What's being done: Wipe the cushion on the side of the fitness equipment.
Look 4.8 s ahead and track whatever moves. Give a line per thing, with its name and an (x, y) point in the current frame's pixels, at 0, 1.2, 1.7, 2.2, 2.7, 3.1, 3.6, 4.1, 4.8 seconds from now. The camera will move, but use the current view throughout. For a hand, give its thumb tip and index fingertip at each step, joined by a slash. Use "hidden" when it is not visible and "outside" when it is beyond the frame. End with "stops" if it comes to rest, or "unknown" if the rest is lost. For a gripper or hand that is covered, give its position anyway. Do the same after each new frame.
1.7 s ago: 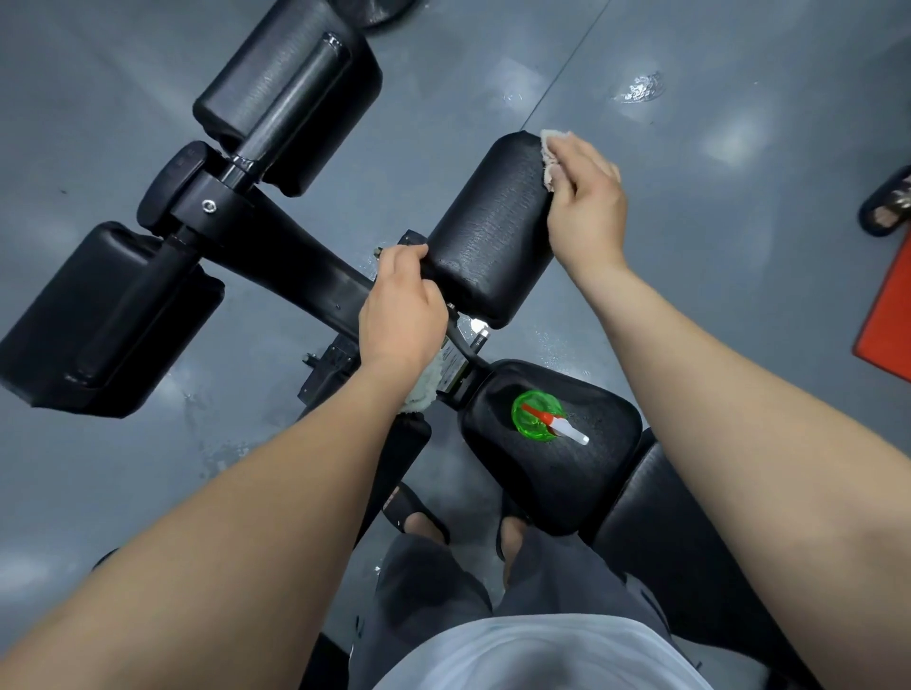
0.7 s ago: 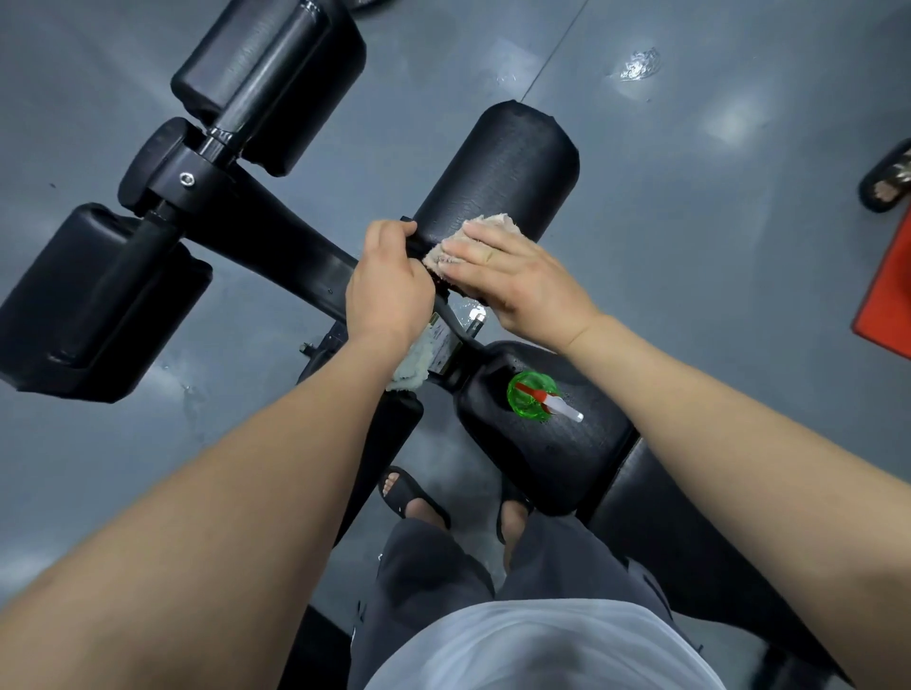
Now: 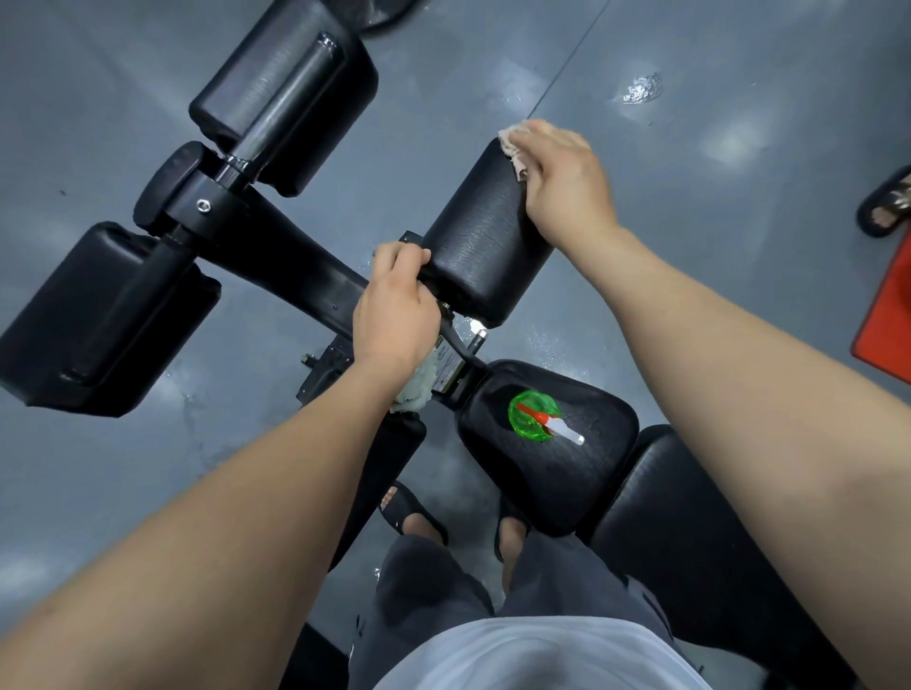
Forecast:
beige cloth: (514, 148) (531, 149) (495, 241) (487, 276) (521, 170) (530, 145) (549, 152) (515, 195) (476, 265)
left hand: (404, 286)/(423, 260) (405, 284)/(417, 247) (405, 282)/(414, 244) (403, 287)/(421, 254) stops
right hand: (529, 161)/(506, 142) (538, 179)/(505, 156) (491, 277)/(459, 243) (502, 315)/(456, 285) (529, 200)/(497, 170) (539, 148)/(524, 132) (564, 183)/(547, 140) (515, 232)/(481, 198) (490, 300)/(446, 272)

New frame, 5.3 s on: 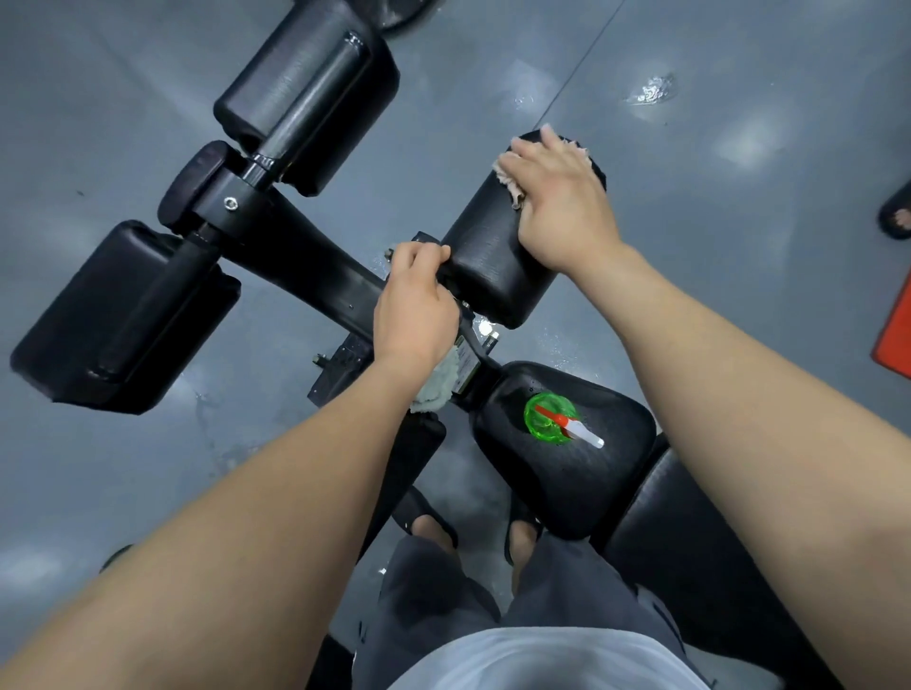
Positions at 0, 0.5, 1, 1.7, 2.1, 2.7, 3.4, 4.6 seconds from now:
beige cloth: (530, 166) (530, 152) (539, 144) (498, 255) (512, 187) (561, 190) (508, 233) (510, 197)
left hand: (421, 287)/(444, 252) (417, 285)/(434, 246) (419, 282)/(433, 246) (422, 280)/(428, 240) (417, 283)/(429, 247) (419, 282)/(436, 245) (417, 281)/(431, 245) (425, 283)/(438, 256)
right hand: (540, 198)/(506, 171) (552, 168)/(528, 139) (564, 155)/(538, 141) (494, 296)/(454, 275) (526, 215)/(495, 197) (587, 218)/(566, 168) (500, 267)/(467, 239) (532, 214)/(499, 182)

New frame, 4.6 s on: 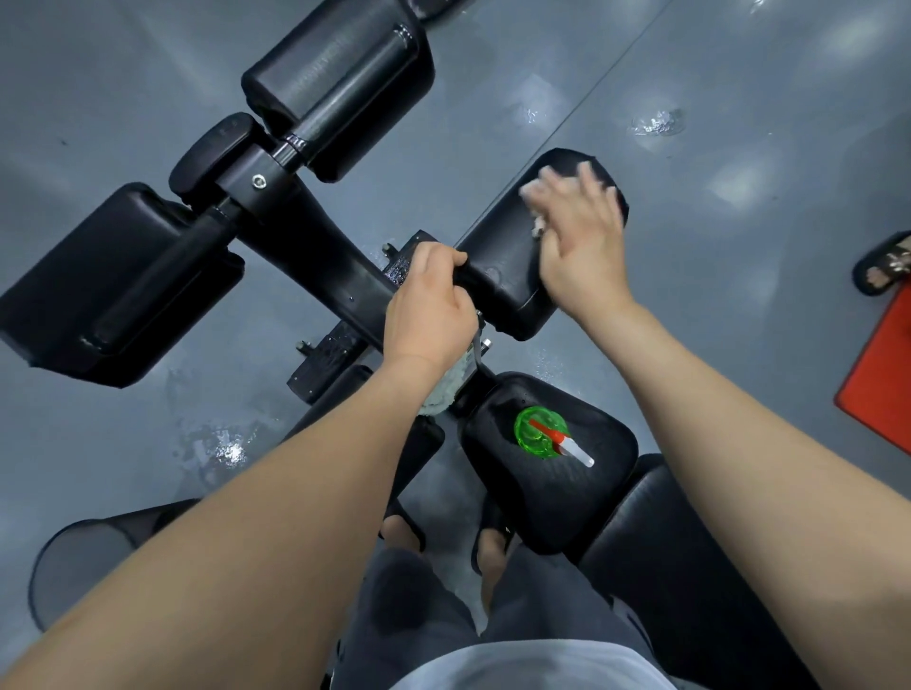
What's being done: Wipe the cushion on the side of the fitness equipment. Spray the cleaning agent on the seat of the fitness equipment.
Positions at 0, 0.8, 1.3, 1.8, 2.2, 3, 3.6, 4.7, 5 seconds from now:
beige cloth: (538, 213) (507, 262) (538, 320) (429, 329) (367, 430) (333, 414) stops
pale green cloth: (450, 384) (450, 384) (450, 384) (450, 384) (450, 384) (408, 368) (505, 553) (523, 648) (534, 624)
green spray bottle: (541, 431) (541, 431) (541, 431) (541, 431) (541, 431) (541, 431) (560, 472) (622, 546) (633, 534)
left hand: (444, 288)/(459, 262) (463, 284)/(463, 281) (498, 310)/(499, 327) (322, 362)/(325, 370) (266, 399)/(274, 400) (429, 402)/(458, 326) (496, 498)/(493, 517) (509, 594)/(519, 599) (509, 578)/(519, 600)
right hand: (558, 233)/(529, 196) (553, 294)/(519, 258) (561, 305)/(561, 305) (495, 331)/(489, 349) (385, 494)/(394, 480) (570, 451)/(584, 425) (578, 474)/(593, 480) (593, 527)/(595, 534) (608, 513)/(611, 520)

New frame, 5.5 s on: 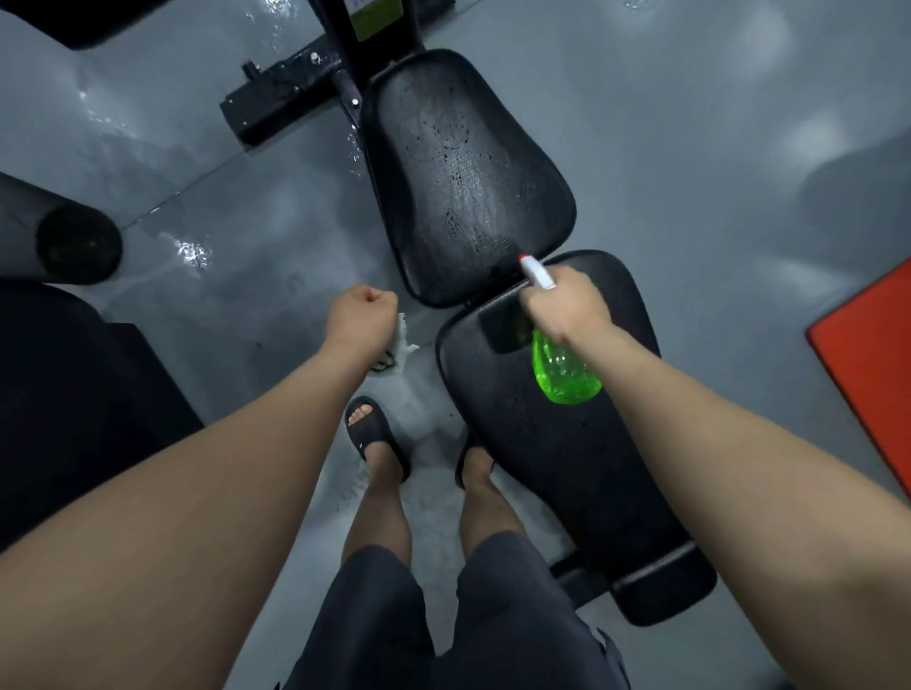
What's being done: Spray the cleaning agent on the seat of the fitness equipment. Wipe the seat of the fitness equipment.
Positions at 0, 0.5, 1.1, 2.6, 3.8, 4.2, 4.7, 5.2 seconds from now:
pale green cloth: (394, 349) (345, 370) (304, 365) (286, 282) (305, 286) (305, 287) (345, 258) (494, 155)
green spray bottle: (564, 361) (502, 323) (448, 387) (396, 334) stops
left hand: (383, 297)/(383, 310) (339, 315)/(339, 326) (301, 322)/(303, 332) (279, 262)/(283, 263) (270, 270)/(274, 245) (287, 268)/(287, 280) (280, 198)/(332, 219) (372, 164)/(356, 165)
right hand: (532, 292)/(536, 300) (471, 252)/(475, 262) (399, 307)/(422, 322) (301, 264)/(299, 278) (317, 260)/(305, 248) (314, 248)/(327, 246) (329, 233)/(336, 217) (511, 138)/(504, 131)

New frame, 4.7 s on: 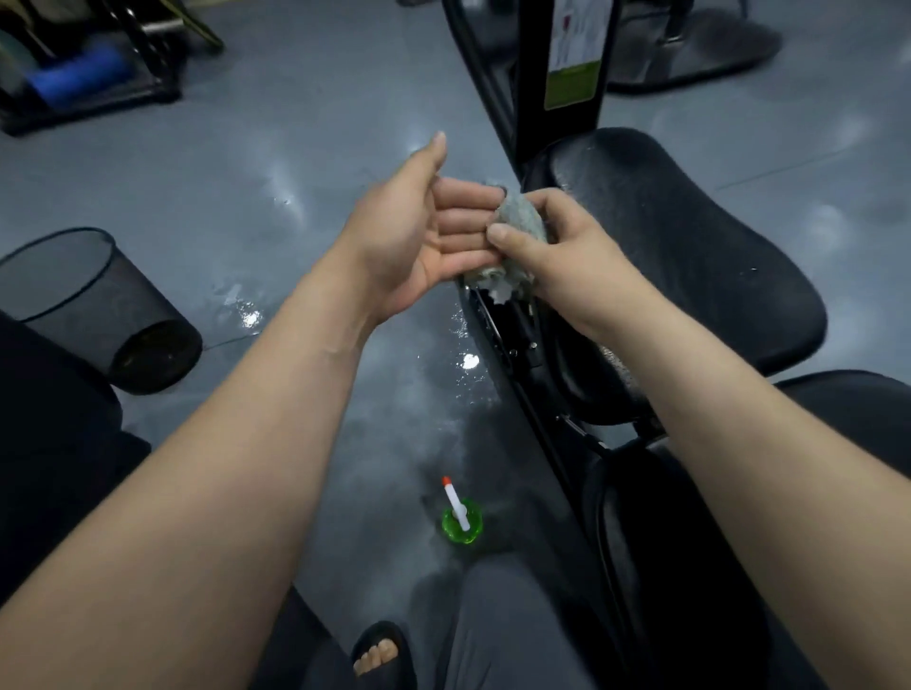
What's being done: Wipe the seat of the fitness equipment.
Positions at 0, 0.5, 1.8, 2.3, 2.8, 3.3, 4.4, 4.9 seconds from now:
pale green cloth: (512, 245) (770, 142) (633, 138) (649, 154) (636, 170) (609, 174) (570, 171) (576, 193)
left hand: (446, 145)/(498, 211) (543, 207)/(515, 221) (541, 206)/(523, 218) (542, 206)/(527, 219) (543, 208)/(528, 219) (542, 206)/(525, 218) (530, 228)/(528, 215) (525, 234)/(525, 221)
right hand: (488, 227)/(499, 221) (784, 142)/(775, 130) (644, 145)/(633, 116) (666, 167)/(646, 150) (657, 184)/(625, 153) (646, 196)/(595, 158) (608, 168)/(563, 162) (613, 186)/(565, 182)

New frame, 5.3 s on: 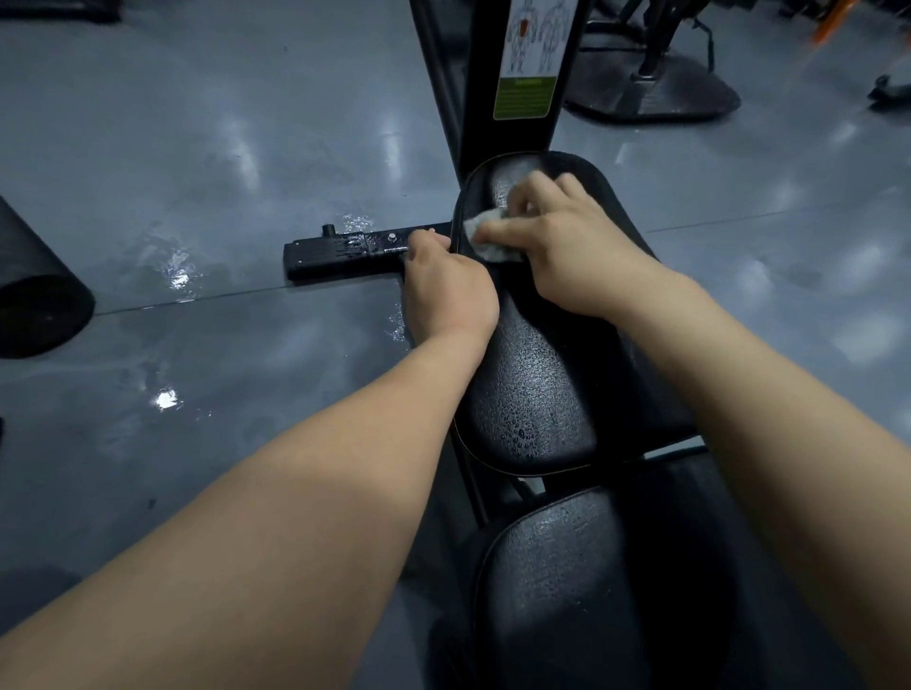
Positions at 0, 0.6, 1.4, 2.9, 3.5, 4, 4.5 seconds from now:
pale green cloth: (490, 236) (507, 247) (539, 203) (611, 222) (654, 269) (649, 283) (621, 233)
left hand: (439, 264)/(444, 245) (439, 264)/(448, 249) (435, 259)/(442, 248) (494, 244)/(466, 247) stops
right hand: (526, 245)/(476, 233) (543, 245)/(490, 236) (552, 223)/(532, 211) (631, 240)/(613, 217) (681, 291)/(656, 268) (671, 304)/(646, 295) (631, 248)/(616, 232)

